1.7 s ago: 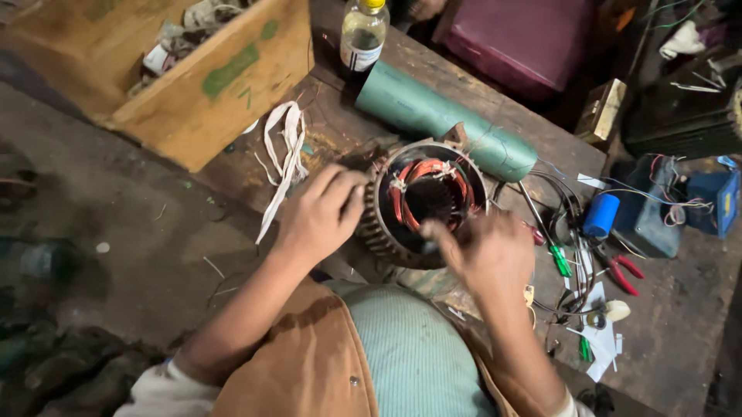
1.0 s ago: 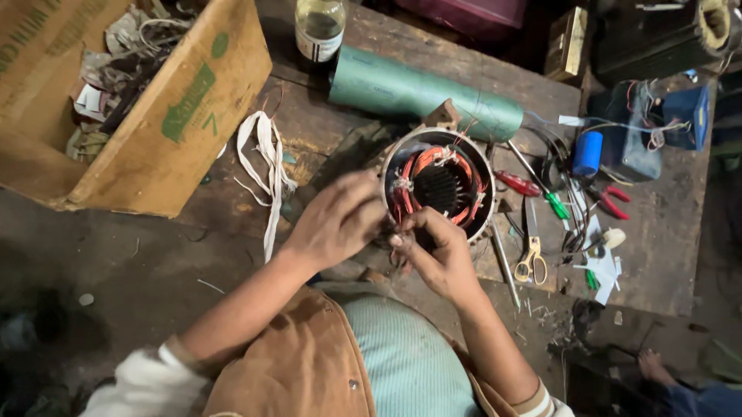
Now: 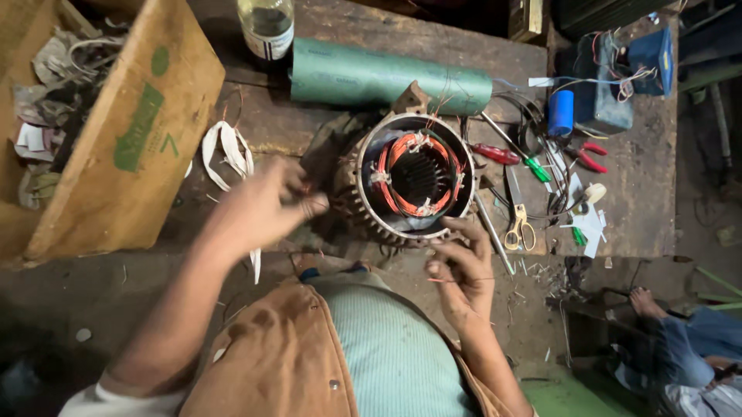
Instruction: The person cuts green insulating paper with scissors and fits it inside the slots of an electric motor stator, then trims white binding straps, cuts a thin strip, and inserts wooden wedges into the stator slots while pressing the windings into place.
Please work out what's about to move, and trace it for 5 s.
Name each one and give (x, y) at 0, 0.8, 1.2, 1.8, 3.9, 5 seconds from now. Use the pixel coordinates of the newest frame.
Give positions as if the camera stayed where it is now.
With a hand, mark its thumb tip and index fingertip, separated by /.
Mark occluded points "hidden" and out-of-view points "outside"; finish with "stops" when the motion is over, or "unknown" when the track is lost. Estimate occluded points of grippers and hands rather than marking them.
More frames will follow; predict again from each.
thin copper lead wire: (458, 278) (412, 234) (441, 276) (470, 200) hidden hidden
left hand: (322, 202)/(297, 175) (391, 228)/(395, 219) (392, 223)/(401, 219) (441, 239)/(464, 230) (376, 230)/(372, 204) (352, 224)/(373, 195)
right hand: (428, 263)/(430, 247) (419, 237)/(408, 227) (485, 327)/(477, 323) (480, 173)/(483, 170) unknown

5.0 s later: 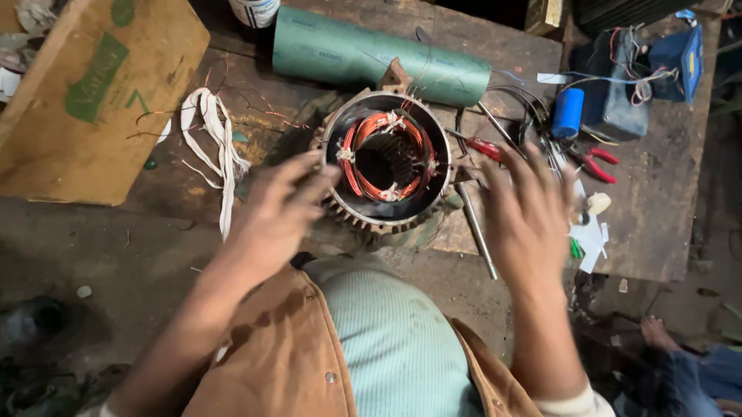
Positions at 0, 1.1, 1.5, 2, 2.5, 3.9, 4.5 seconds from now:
cardboard box of scraps: (87, 93) (87, 93) (87, 93) (16, 46) (105, 81) (24, 55) (139, 119)
thin copper lead wire: hidden (419, 222) hidden hidden hidden hidden (450, 215)
left hand: (306, 200)/(329, 171) (409, 226)/(407, 216) (386, 254)/(382, 230) (61, 135)/outside (135, 225)/(123, 194) (106, 168)/(63, 133) (361, 255)/(361, 238)
right hand: (501, 197)/(503, 169) (407, 235)/(411, 231) (447, 233)/(451, 225) (514, 193)/(525, 184) (323, 244)/(310, 241) (421, 265)/(410, 232) (415, 289)/(415, 274)

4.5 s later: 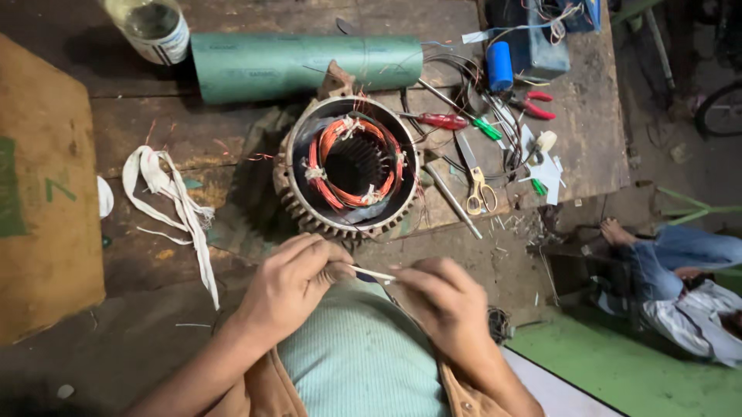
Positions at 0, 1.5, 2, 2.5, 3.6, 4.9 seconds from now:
brass-handled scissors: (477, 177) (478, 191) (477, 183) hidden (504, 167) (504, 167)
thin cream insulating sleeve: (373, 273) (492, 175) (468, 150) hidden (617, 231) (475, 210)
thin copper lead wire: (422, 203) hidden hidden hidden (478, 187) (420, 219)
left hand: (350, 271)/(344, 254) (486, 175)/(482, 172) (462, 159)/(454, 157) (529, 200)/(520, 184) (515, 224)/(540, 206) (436, 198)/(458, 167)
right hand: (411, 284)/(407, 271) (470, 202)/(474, 199) (475, 210)/(479, 223) (501, 198)/(490, 174) (599, 227)/(606, 215) (463, 206)/(474, 192)

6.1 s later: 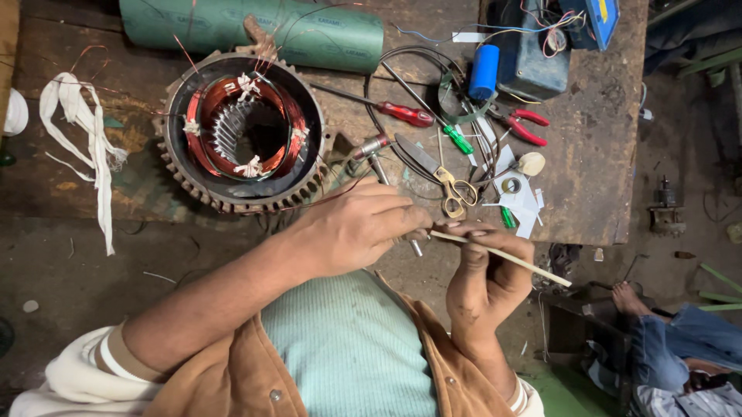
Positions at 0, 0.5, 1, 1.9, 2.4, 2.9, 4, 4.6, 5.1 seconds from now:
cardboard box of scraps: (7, 52) (7, 52) (7, 52) (7, 52) (7, 52) (7, 52) outside outside outside
thin cream insulating sleeve: (501, 254) (492, 261) (478, 209) (346, 198) (333, 160) stops
thin copper lead wire: (348, 191) (340, 194) (319, 196) (369, 232) (377, 201) hidden hidden hidden hidden
left hand: (392, 236)/(423, 217) (400, 235)/(425, 215) (342, 207)/(357, 187) (330, 191)/(335, 181) (299, 220)/(285, 198) (48, 229)/(21, 230) outside outside outside
right hand: (471, 244)/(476, 239) (461, 243)/(471, 238) (450, 205)/(454, 199) (384, 252)/(382, 250) (409, 229)/(394, 218) (337, 249)/(331, 239) outside outside outside

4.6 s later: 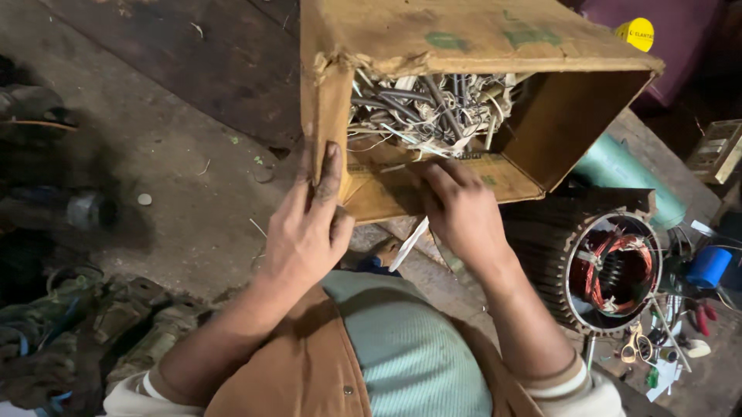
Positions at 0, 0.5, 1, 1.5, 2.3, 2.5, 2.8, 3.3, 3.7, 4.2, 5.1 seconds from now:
cardboard box of scraps: (458, 110) (459, 102) (459, 101) (457, 98) (437, 100) (435, 107) (413, 75) (11, 19) (118, 7) outside (397, 68)
thin cream insulating sleeve: hidden hidden hidden hidden outside outside outside outside outside outside (231, 90)
left hand: (341, 209)/(332, 145) (337, 203)/(329, 136) (336, 202)/(332, 135) (338, 203)/(331, 139) (364, 208)/(341, 152) (361, 231)/(338, 175) (270, 176)/(278, 151) outside (55, 126)/(29, 104) outside (259, 179)/(259, 178)
right hand: (419, 186)/(418, 168) (410, 143)/(401, 123) (419, 146)/(416, 129) (380, 156)/(385, 132) (422, 225)/(428, 189) (447, 219)/(460, 182) (474, 220)/(495, 186) (441, 276)/(442, 261) (435, 276)/(436, 262) (443, 280)/(444, 268) (485, 320)/(487, 304)

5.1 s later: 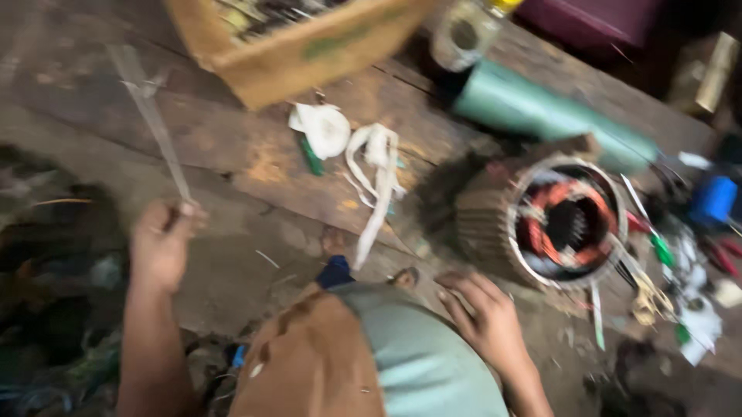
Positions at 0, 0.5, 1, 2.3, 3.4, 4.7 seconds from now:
thin cream insulating sleeve: (154, 127) (512, 284) (517, 247) (662, 287) hidden (630, 359)
left hand: (200, 202)/(203, 202) (483, 340)/(475, 325) (497, 328)/(496, 319) (627, 295)/(619, 300) (637, 332)/(639, 322) (618, 407)/(607, 390)
right hand: (441, 297)/(440, 280) (520, 333)/(522, 307) (539, 290)/(538, 286) (626, 307)/(630, 306) (626, 330)/(625, 309) (618, 365)/(613, 351)

